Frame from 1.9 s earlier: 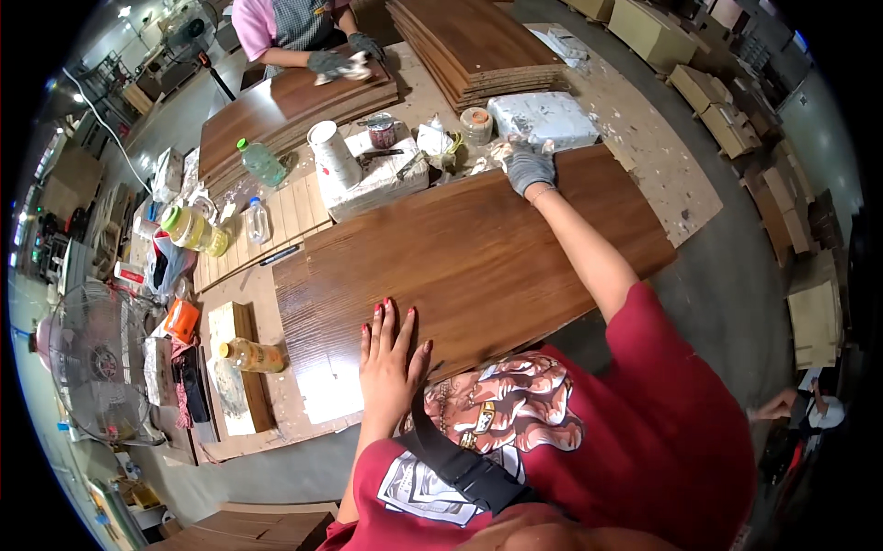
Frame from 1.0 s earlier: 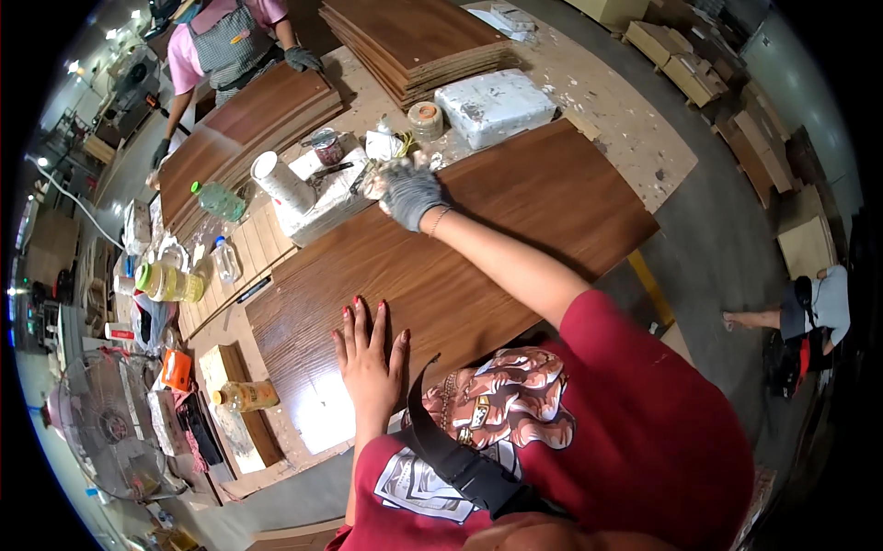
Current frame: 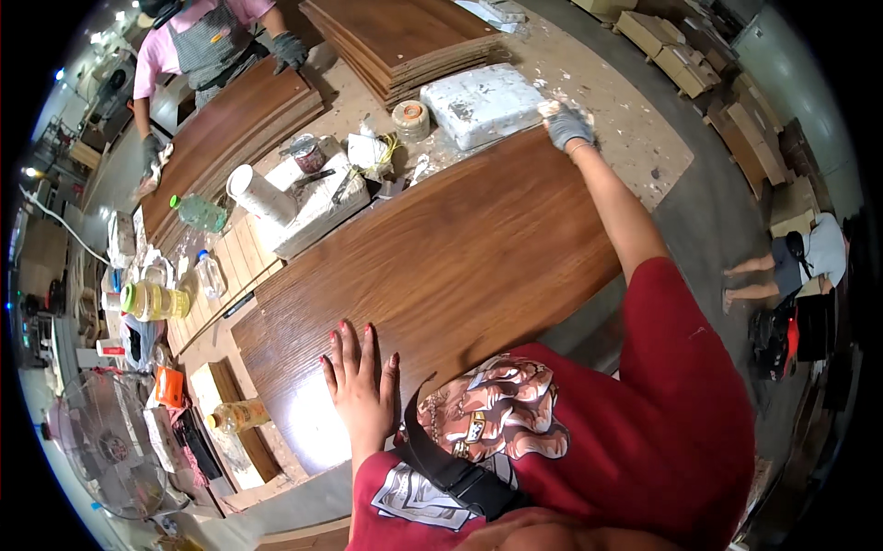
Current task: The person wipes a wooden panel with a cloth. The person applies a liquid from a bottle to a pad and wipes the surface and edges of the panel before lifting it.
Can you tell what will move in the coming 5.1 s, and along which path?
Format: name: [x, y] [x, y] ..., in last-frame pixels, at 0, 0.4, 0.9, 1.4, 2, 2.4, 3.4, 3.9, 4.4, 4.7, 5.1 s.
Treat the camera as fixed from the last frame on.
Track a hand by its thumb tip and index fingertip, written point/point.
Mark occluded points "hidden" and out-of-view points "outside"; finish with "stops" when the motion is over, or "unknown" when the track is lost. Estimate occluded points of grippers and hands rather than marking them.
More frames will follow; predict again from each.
stained white cloth: [555, 112] [535, 116] [422, 175] [342, 231] [299, 275] [472, 134] [278, 271] [387, 327] [417, 290] [569, 202] [591, 187]
right hand: [525, 122]/[532, 103] [514, 121]/[517, 111] [428, 180]/[426, 150] [348, 240]/[335, 232] [297, 290]/[295, 285] [469, 142]/[461, 120] [287, 276]/[277, 271] [406, 355]/[381, 342] [425, 315]/[415, 297] [545, 219]/[558, 189] [567, 201]/[561, 190]

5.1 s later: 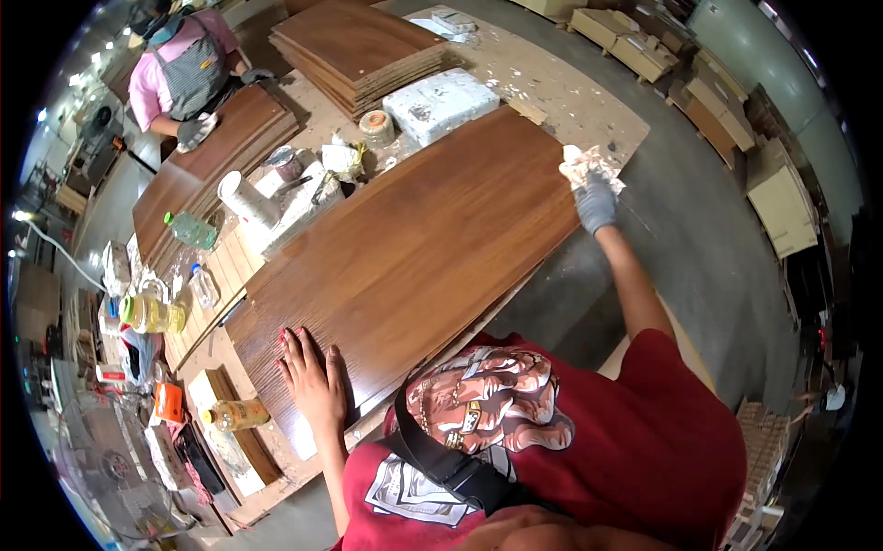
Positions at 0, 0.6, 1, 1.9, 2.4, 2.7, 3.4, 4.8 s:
stained white cloth: [586, 165] [488, 116] [473, 118] [254, 266] [253, 296] [330, 381] [449, 251] [417, 210]
left hand: [331, 350]/[298, 329] [335, 363]/[304, 343] [335, 362]/[304, 343] [295, 364]/[274, 351] [262, 430]/[246, 408] [254, 490]/[235, 468] [309, 337]/[297, 316] [389, 351]/[362, 319]
right hand: [563, 180]/[557, 170] [466, 120]/[470, 110] [460, 122]/[464, 105] [266, 277]/[264, 265] [262, 305]/[250, 304] [377, 390]/[345, 388] [448, 292]/[435, 269] [419, 248]/[408, 229]

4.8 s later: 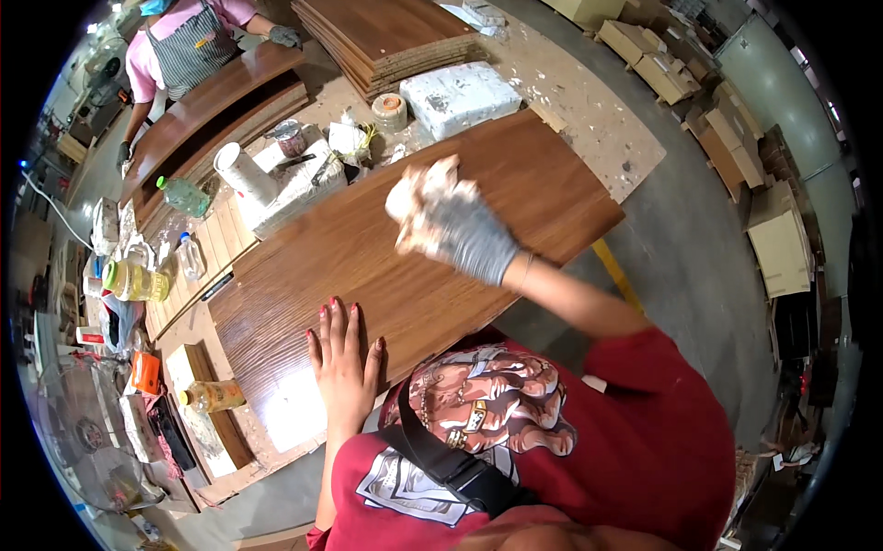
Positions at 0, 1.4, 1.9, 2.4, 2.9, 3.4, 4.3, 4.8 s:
stained white cloth: [425, 201] [305, 192] [241, 285] [298, 385] [329, 370] [312, 401] [353, 340] [599, 191]
left hand: [378, 343]/[354, 307] [327, 408]/[295, 396] [330, 400]/[262, 415] [257, 437]/[230, 438] [262, 415]/[250, 407] [237, 415]/[237, 394] [307, 313]/[306, 291] [332, 331]/[321, 300]
right hand: [422, 241]/[413, 220] [301, 210]/[294, 187] [253, 302]/[241, 294] [342, 393]/[306, 382] [365, 391]/[347, 386] [354, 406]/[333, 412] [394, 367]/[367, 352] [608, 219]/[611, 202]

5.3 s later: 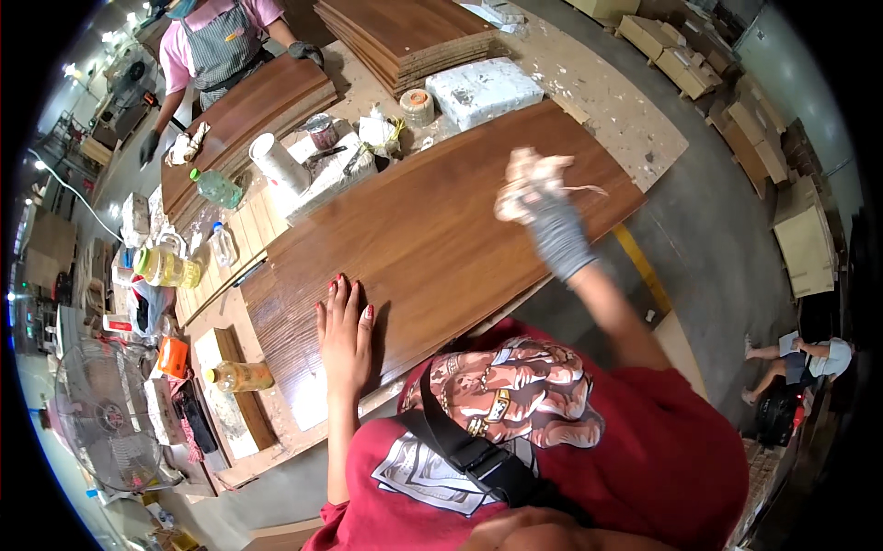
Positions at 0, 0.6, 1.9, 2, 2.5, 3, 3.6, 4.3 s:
stained white cloth: [531, 182] [548, 101] [279, 242] [280, 258] [293, 294] [312, 347] [458, 217] [503, 229]
left hand: [366, 313]/[355, 284] [359, 336]/[354, 309] [342, 392]/[324, 377] [341, 391]/[318, 376] [307, 415]/[289, 399] [283, 408]/[274, 390] [271, 331]/[271, 313] [334, 321]/[304, 298]
right hand: [533, 202]/[517, 189] [532, 103]/[540, 89] [285, 257]/[276, 255] [288, 271]/[279, 270] [315, 318]/[299, 310] [351, 375]/[323, 368] [475, 226]/[468, 217] [522, 259]/[513, 249]

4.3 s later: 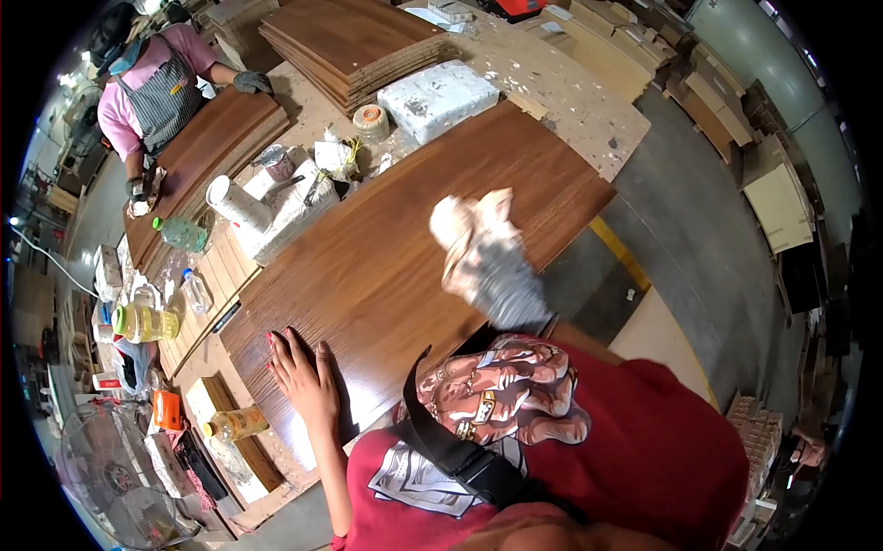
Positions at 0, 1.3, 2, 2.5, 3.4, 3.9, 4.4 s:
stained white cloth: [470, 233] [521, 99] [566, 14] [605, 22] [202, 233] [279, 194] [327, 358]
brown wooden panel: [414, 255] [416, 272] [357, 207] [339, 230] [342, 228] [298, 236] [308, 222]
left hand: [319, 349]/[285, 331] [253, 293]/[254, 303] [117, 325]/[128, 316] [135, 387]/[121, 362] [132, 341]/[134, 317] [119, 301]/[130, 273] [118, 303]/[126, 273]
right hand: [494, 259]/[483, 251] [513, 97]/[520, 94] [587, 6]/outside [627, 15]/[622, 6] [226, 243]/[198, 217] [344, 208]/[307, 169] [378, 376]/[345, 374]

